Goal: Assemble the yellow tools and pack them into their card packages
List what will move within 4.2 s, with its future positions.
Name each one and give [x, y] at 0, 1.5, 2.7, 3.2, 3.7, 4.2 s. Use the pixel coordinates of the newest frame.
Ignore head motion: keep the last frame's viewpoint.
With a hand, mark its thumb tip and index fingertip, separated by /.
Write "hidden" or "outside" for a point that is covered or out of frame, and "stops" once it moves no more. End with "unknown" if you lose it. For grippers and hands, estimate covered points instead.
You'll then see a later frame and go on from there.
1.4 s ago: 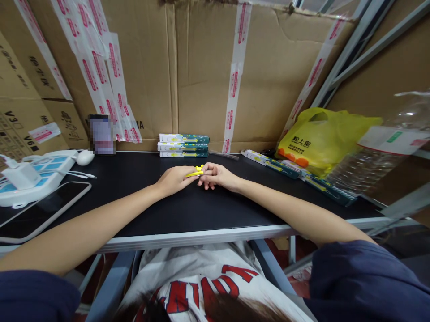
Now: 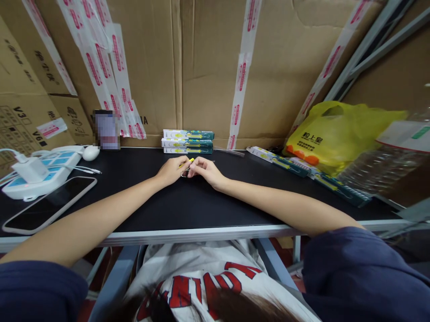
small metal hook: hidden hidden [212, 156] [210, 172] hidden hidden
left hand: [192, 163]/[186, 170] [199, 173]/[194, 180] [194, 168]/[195, 175] [194, 169]/[194, 175] [194, 167]/[193, 176] [194, 171]/[195, 177]
right hand: [189, 166]/[193, 169] [197, 173]/[203, 176] [215, 149]/[219, 157] [211, 167]/[216, 173] [193, 165]/[201, 170] [193, 166]/[203, 170]

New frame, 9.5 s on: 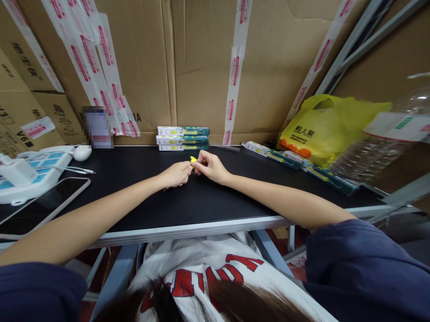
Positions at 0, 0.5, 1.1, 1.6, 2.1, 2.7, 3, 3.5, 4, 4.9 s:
yellow rod-shaped tool: [185, 170] [186, 169] [185, 170] [186, 171] [187, 172] [188, 172] [189, 172] [187, 171] [186, 170] [183, 162]
left hand: [190, 167]/[190, 173] [192, 167]/[190, 174] [190, 168]/[190, 172] [192, 171]/[192, 178] [192, 172]/[190, 179] [193, 172]/[192, 181] [193, 172]/[194, 180] [193, 170]/[197, 171] [196, 167]/[197, 166] [184, 147]/[185, 148]
right hand: [189, 166]/[200, 165] [190, 165]/[199, 164] [193, 170]/[200, 169] [193, 170]/[201, 170] [195, 173]/[202, 172] [193, 171]/[202, 170] [192, 171]/[203, 168] [192, 168]/[204, 168] [194, 166]/[201, 164] [198, 160]/[201, 164]

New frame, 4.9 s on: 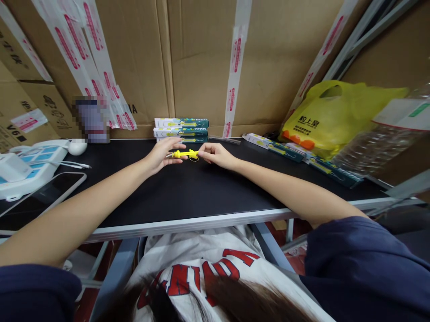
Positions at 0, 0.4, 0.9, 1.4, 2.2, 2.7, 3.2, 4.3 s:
yellow rod-shaped tool: [181, 155] [186, 142] [181, 141] [181, 145] [183, 150] [184, 154] [182, 156] [189, 158]
left hand: [181, 139]/[183, 140] [190, 141]/[188, 141] [186, 135]/[180, 140] [187, 140]/[177, 142] [191, 147]/[183, 147] [189, 154]/[187, 148] [187, 156]/[186, 154] [193, 157]/[192, 159]
right hand: [196, 153]/[200, 157] [191, 159]/[192, 165] [188, 164]/[189, 169] [196, 150]/[196, 154] [206, 150]/[203, 151] [213, 147]/[205, 144] [207, 147]/[201, 147] [196, 158]/[199, 153]

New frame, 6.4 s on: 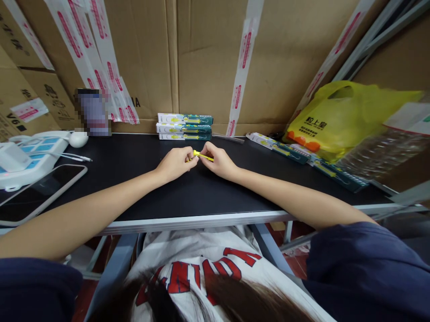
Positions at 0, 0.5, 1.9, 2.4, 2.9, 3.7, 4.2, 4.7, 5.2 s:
yellow rod-shaped tool: [202, 156] [203, 157] [202, 155] [198, 154] [201, 157] [194, 160] [176, 169] [175, 166] [179, 164]
left hand: [198, 160]/[191, 164] [196, 160]/[190, 164] [197, 157]/[192, 160] [197, 152]/[194, 157] [198, 155]/[193, 164] [201, 161]/[195, 170] [195, 155]/[192, 157] [191, 155]/[186, 150] [193, 150]/[190, 153]
right hand: [198, 158]/[204, 158] [198, 160]/[202, 159] [199, 160]/[202, 156] [196, 158]/[203, 157] [198, 163]/[211, 162] [208, 156]/[208, 157] [208, 153]/[208, 153] [213, 147]/[212, 146] [216, 149]/[214, 149]

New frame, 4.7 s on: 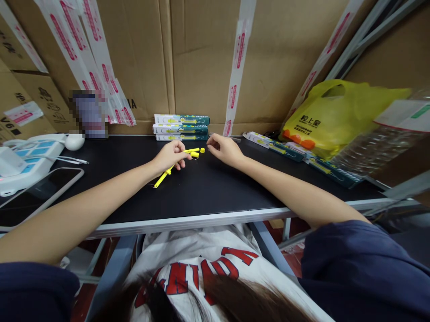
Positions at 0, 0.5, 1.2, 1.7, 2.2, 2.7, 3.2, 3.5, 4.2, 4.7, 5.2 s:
yellow rod-shaped tool: [173, 166] [176, 165] [173, 158] [173, 162] [177, 165] [177, 166] [179, 167] [181, 165] [190, 161] [194, 163] [217, 135]
clear plastic tube: [230, 139] [230, 139] [230, 139] [225, 137] [230, 114] [224, 114] [214, 123] [213, 129] [210, 133] [210, 135] hidden
left hand: [189, 155]/[183, 150] [190, 150]/[187, 153] [184, 141]/[184, 145] [186, 148]/[186, 149] [192, 152]/[188, 154] [194, 153]/[189, 155] [198, 154]/[191, 155] [194, 155]/[190, 148] [202, 160]/[200, 132] [204, 154]/[199, 134] [202, 161]/[198, 157]
right hand: [210, 147]/[209, 146] [213, 149]/[211, 149] [235, 139]/[234, 136] [231, 143]/[229, 139] [231, 132]/[229, 120] [216, 129]/[220, 122] [205, 140]/[208, 134] [203, 142]/[204, 137] [201, 148]/[202, 145] [201, 157]/[201, 150] [220, 128]/[222, 123]

